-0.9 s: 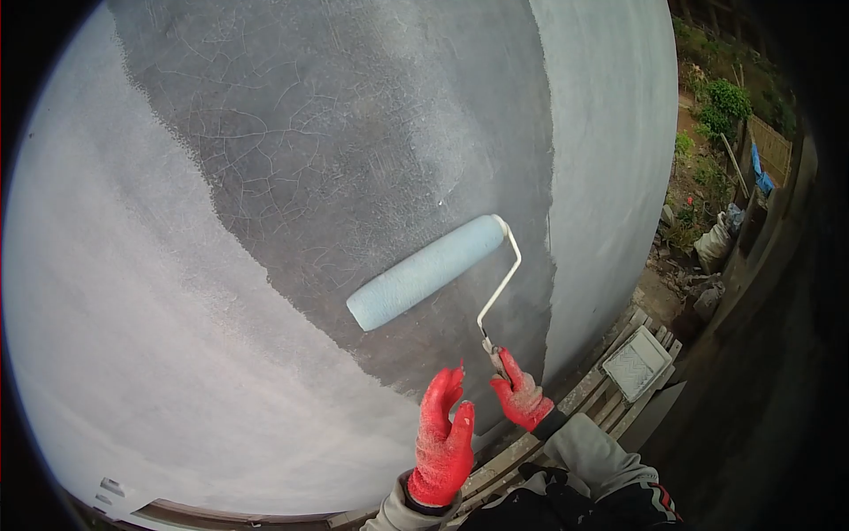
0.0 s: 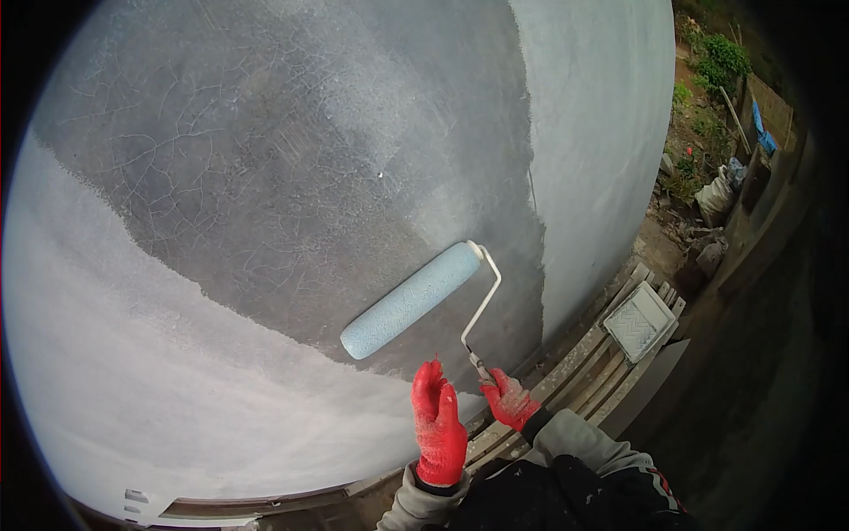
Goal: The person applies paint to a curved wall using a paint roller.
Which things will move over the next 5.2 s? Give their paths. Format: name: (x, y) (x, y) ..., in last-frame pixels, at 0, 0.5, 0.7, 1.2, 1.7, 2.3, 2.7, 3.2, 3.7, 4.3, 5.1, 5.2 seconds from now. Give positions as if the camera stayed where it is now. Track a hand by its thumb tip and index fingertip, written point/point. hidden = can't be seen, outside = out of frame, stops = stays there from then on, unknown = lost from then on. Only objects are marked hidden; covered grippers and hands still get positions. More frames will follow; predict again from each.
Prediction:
paint roller with light blue sleeve: (414, 299) (361, 167) (455, 279) (441, 313) (409, 241) (538, 365) (536, 367) (531, 364) (529, 354) (518, 290) outside (388, 25)
left hand: (446, 390)/(425, 364) (437, 422)/(426, 396) (411, 436)/(402, 412) (408, 442)/(401, 419) (412, 436)/(408, 415) (549, 404)/(551, 380) (564, 404)/(563, 383) (535, 397)/(533, 384) (534, 386)/(532, 376) (565, 373)/(559, 356) (565, 243)/(533, 174) (558, 279)/(533, 222)
right hand: (480, 384)/(484, 374) (472, 330)/(473, 331) (521, 387)/(524, 385) (510, 393)/(516, 389) (509, 371)/(512, 367) (558, 397)/(563, 402) (536, 385)/(536, 387) (528, 375)/(528, 376) (535, 371)/(537, 373) (584, 358)/(583, 341) (554, 166)/(539, 114) (545, 229)/(543, 174)

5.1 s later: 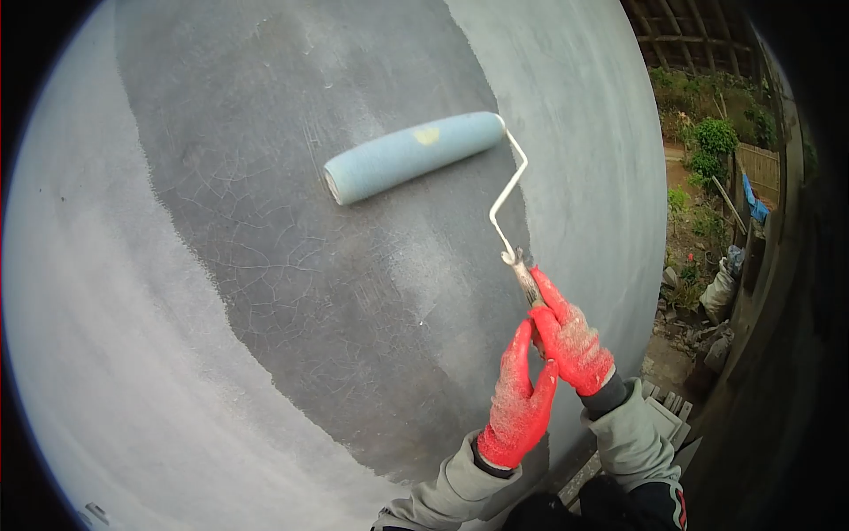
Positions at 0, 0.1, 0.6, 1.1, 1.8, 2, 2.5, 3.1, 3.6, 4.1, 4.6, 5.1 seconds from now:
paint roller with light blue sleeve: (418, 153) (436, 212) (430, 157) (380, 20) (406, 68) (408, 71) (458, 265) (486, 354) (344, 160) (447, 363) (412, 344) (432, 391)
left hand: (546, 369)/(525, 326) (543, 395)/(525, 357) (539, 411)/(515, 371) (574, 369)/(550, 328) (574, 391)/(559, 356) (568, 392)/(551, 359) (565, 403)/(550, 378) (552, 418)/(532, 402) (528, 438)/(509, 415) (504, 475)/(484, 456) (498, 504)/(478, 484) (512, 525)/(500, 502)
right hand: (539, 319)/(531, 283) (534, 362)/(534, 324) (528, 322)/(526, 278) (516, 162)/(506, 125) (530, 229)/(522, 187) (519, 235)/(516, 191) (551, 370)/(544, 340) (554, 416)/(551, 401) (480, 303)/(475, 296) (512, 447)/(511, 444) (482, 449)/(476, 444) (495, 482)/(496, 482)

